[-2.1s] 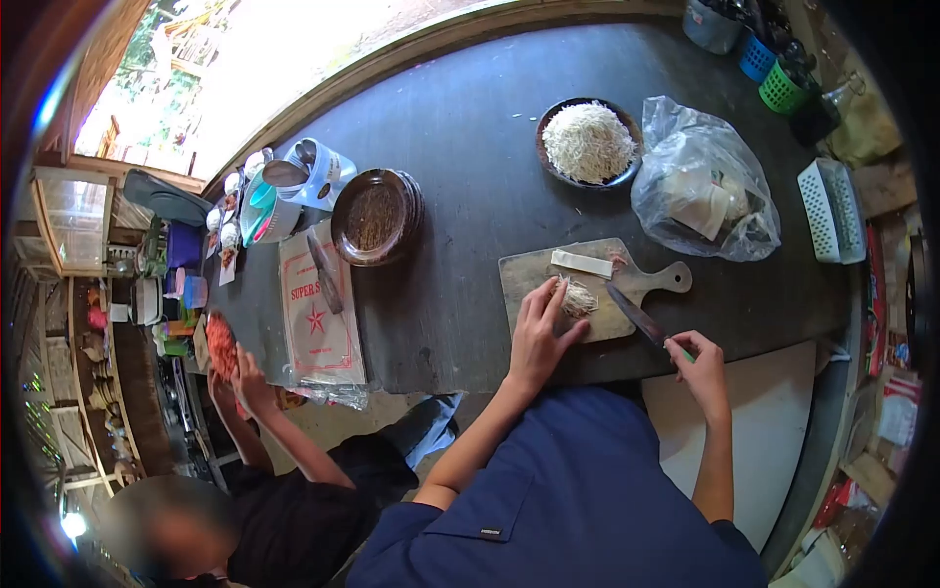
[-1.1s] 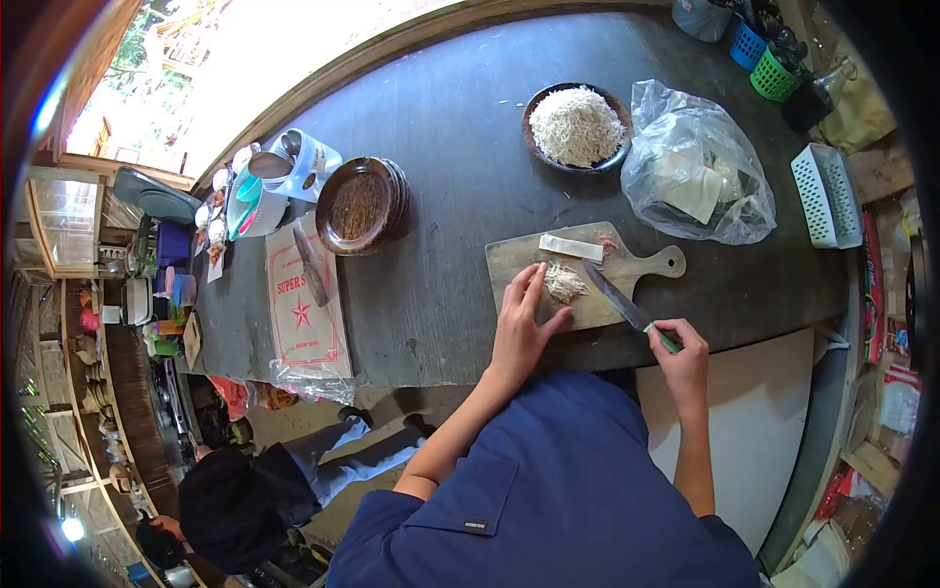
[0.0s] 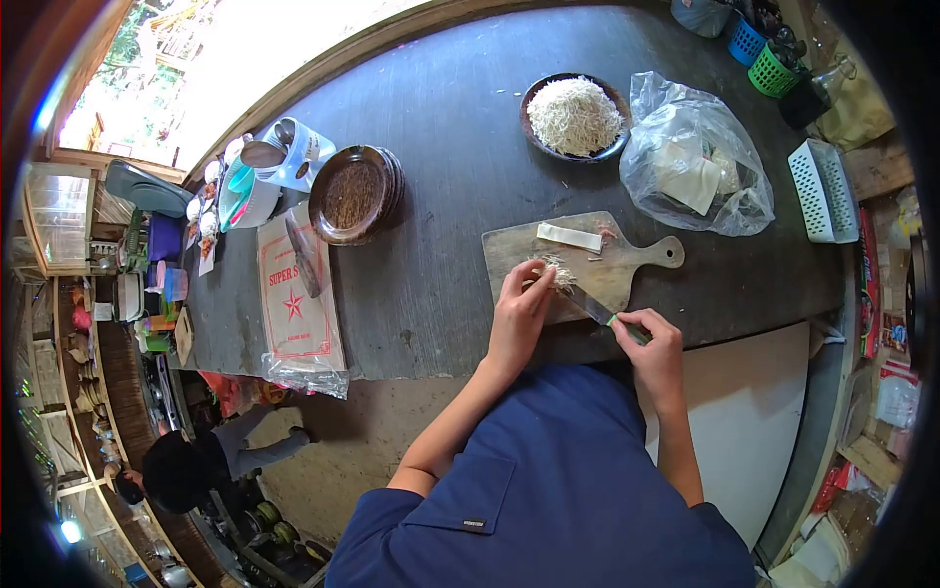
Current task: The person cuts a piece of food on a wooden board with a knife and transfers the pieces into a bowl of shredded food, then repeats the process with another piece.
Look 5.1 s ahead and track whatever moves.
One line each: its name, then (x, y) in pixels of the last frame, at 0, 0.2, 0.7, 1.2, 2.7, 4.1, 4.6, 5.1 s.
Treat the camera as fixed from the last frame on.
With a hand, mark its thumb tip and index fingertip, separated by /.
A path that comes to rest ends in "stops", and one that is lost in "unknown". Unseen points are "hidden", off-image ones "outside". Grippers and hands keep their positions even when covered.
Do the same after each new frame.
green-handled knife: (599, 310) (601, 307) (609, 306) (617, 279) (629, 109) (631, 304) (607, 313) (607, 294)
bunch of pale food shreds: (557, 275) (557, 273) (562, 271) (561, 243) (581, 86) hidden hidden hidden
left hand: (551, 292)/(554, 269) (551, 288)/(553, 265) (557, 287)/(562, 264) (560, 258)/(566, 234) (587, 111)/(563, 71) (566, 298)/(538, 255) (552, 302)/(516, 258) (553, 298)/(529, 260)
right hand: (618, 323)/(623, 318) (619, 320)/(625, 315) (626, 319)/(631, 313) (633, 288)/(640, 282) (657, 137)/(664, 131) (653, 328)/(660, 329) (634, 332)/(646, 331) (627, 313)/(638, 313)

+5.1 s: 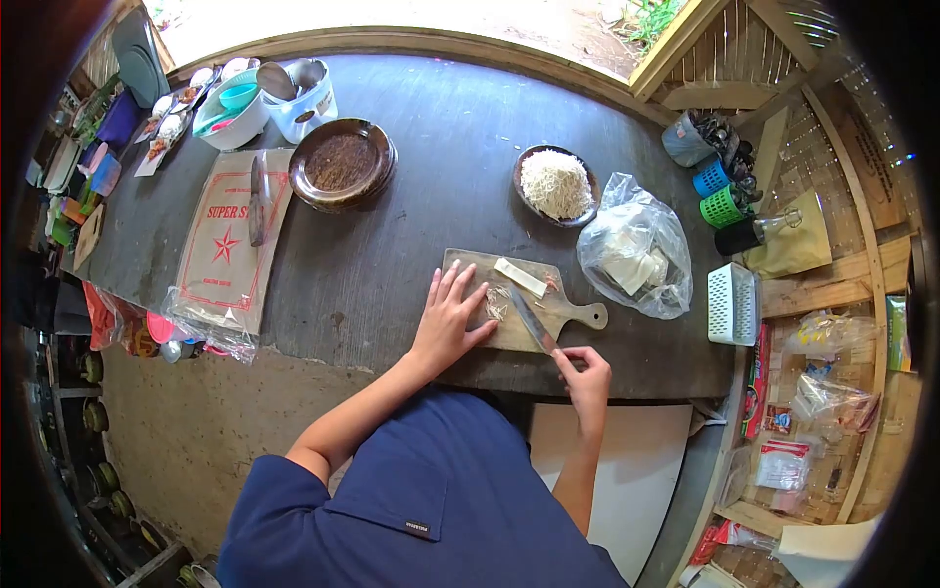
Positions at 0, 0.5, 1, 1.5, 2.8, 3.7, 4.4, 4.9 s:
green-handled knife: (540, 334) (573, 346) (547, 349) (505, 343) (503, 342) (611, 207) (623, 205) (589, 310)
small bunch of pale food shreds: (496, 304) (494, 306) (494, 306) (484, 308) (481, 309) (584, 168) hidden hidden
left hand: (494, 324)/(484, 285) (501, 327)/(493, 283) (492, 326)/(481, 277) (481, 321)/(476, 299) (466, 318)/(463, 305) (452, 309)/(447, 297) (456, 308)/(452, 295) (513, 295)/(527, 268)
right hand: (555, 353)/(562, 356) (590, 374)/(594, 381) (565, 371)/(569, 377) (519, 363)/(523, 367) (521, 362)/(525, 365) (622, 221)/(625, 226) (636, 229)/(643, 225) (584, 333)/(579, 328)

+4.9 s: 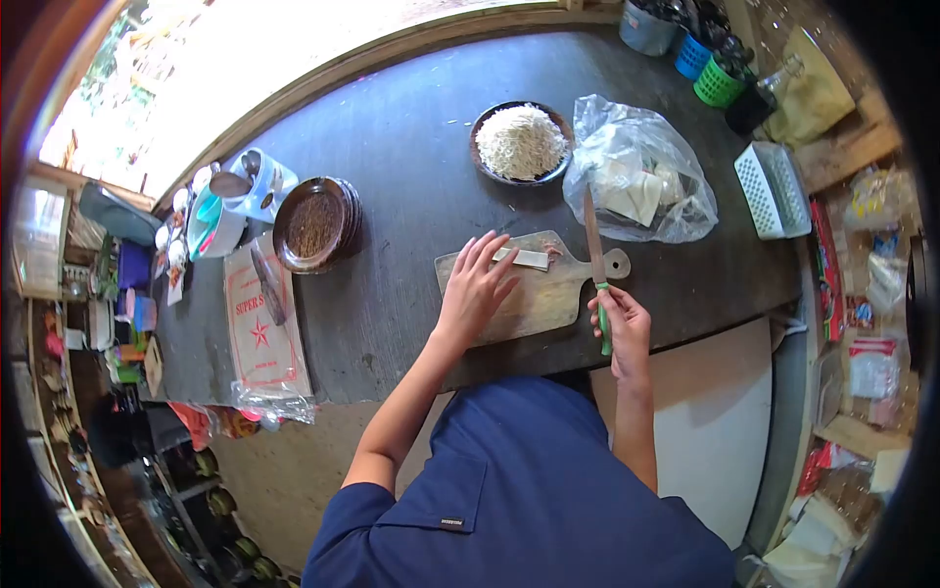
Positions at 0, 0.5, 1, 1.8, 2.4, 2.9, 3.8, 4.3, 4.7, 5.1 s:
green-handled knife: (598, 265) (583, 245) (557, 269) (540, 340) (530, 350) stops
pale flat strip of food: (524, 257) (522, 258) (507, 298) (491, 318) (489, 314) (489, 315) (488, 316) (486, 316) (486, 316) hidden
left hand: (513, 279)/(514, 248) (522, 265)/(520, 246) (504, 303)/(500, 296) (487, 348)/(485, 327) (488, 343)/(489, 321) stops
right hand: (600, 293)/(595, 287) (591, 279)/(588, 270) (571, 306)/(568, 296) (555, 356)/(565, 353) (549, 369)/(556, 362) (547, 370)/(557, 369) (546, 354)/(553, 353) (552, 367)/(560, 367) (539, 361)/(548, 364) (549, 365)/(556, 364)

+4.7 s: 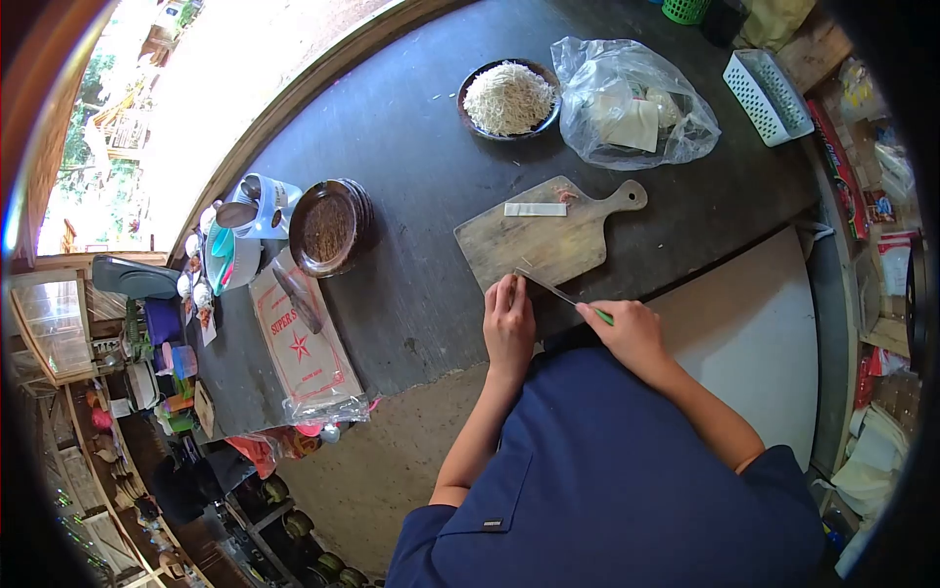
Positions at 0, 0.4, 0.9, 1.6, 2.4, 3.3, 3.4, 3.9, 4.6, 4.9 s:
green-handled knife: (561, 294) (565, 295) (551, 283) (565, 297) (558, 292) (560, 295) (560, 293) (543, 285) (551, 288) (554, 294)
right hand: (578, 306)/(588, 309) (588, 308)/(595, 307) (571, 294)/(577, 294) (583, 308)/(591, 313) (574, 303)/(585, 306) (576, 306)/(588, 306) (577, 305)/(588, 304) (563, 294)/(573, 295) (569, 298)/(578, 298) (571, 303)/(582, 304)

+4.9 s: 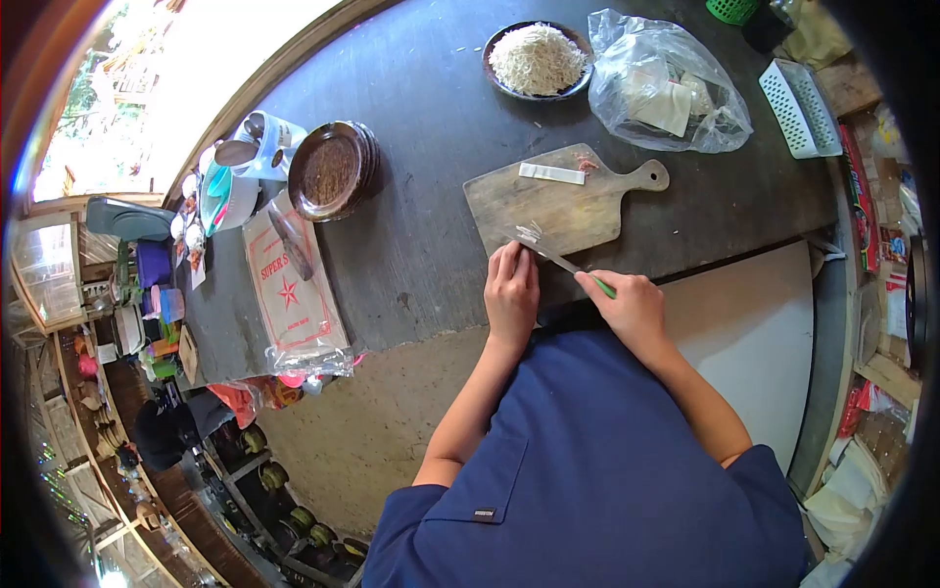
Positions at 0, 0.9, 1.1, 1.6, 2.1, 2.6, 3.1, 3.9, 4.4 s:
green-handled knife: (562, 263) (569, 264) (547, 250) (564, 263) (568, 265) (546, 254) (555, 260) (566, 267) (563, 262)

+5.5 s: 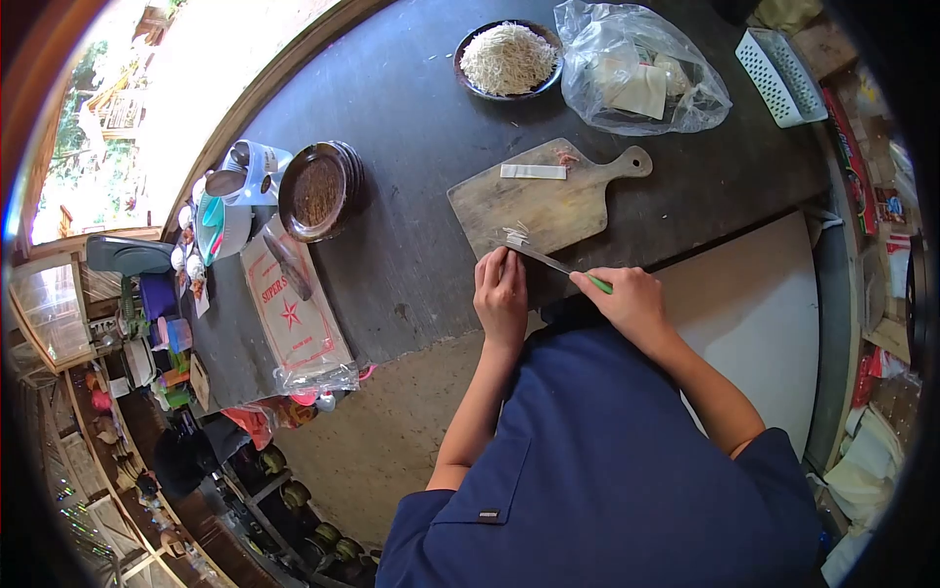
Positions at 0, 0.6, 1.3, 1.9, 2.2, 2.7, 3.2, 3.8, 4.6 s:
green-handled knife: (558, 266) (536, 255) (530, 254) (544, 259) (556, 265) (528, 256) (543, 263) (528, 257) (537, 260)
right hand: (572, 275)/(587, 283) (554, 266)/(567, 270) (558, 267)/(571, 272) (563, 271)/(578, 277) (571, 277)/(587, 282) (551, 266)/(567, 271) stops

